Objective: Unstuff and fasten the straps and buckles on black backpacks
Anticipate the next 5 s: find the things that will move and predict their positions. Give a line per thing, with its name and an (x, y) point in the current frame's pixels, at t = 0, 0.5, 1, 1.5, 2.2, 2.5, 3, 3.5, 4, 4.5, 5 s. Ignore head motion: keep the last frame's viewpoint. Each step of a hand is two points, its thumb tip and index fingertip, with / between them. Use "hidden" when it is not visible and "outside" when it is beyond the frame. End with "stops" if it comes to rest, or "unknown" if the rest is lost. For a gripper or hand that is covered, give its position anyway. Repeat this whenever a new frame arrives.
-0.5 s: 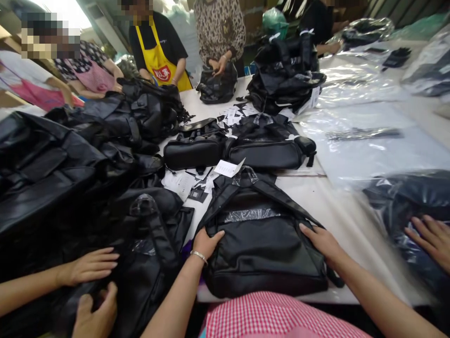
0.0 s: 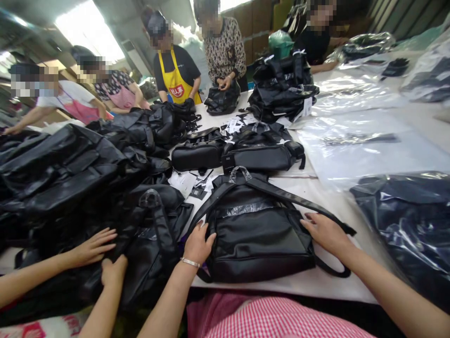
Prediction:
black backpack: (255, 235) (255, 235) (253, 236) (249, 231) (259, 235) (258, 242) (262, 259) (264, 255) (258, 252) (263, 255) (263, 258)
left hand: (217, 236)/(212, 223) (233, 258)/(226, 256) (225, 232)/(223, 237) (259, 254)/(261, 236) (275, 264)/(275, 241) (273, 263)/(274, 242) (288, 208)/(283, 214) (289, 200)/(280, 207) (286, 197)/(280, 207) (287, 177)/(280, 192) (287, 163)/(277, 176)
right hand: (301, 219)/(301, 215) (295, 251)/(293, 246) (277, 226)/(283, 228) (277, 226)/(283, 227) (333, 226)/(321, 225) (304, 208)/(298, 210) (282, 197)/(281, 203) (303, 230)/(298, 236) (301, 230)/(302, 239) (303, 214)/(303, 223) unknown

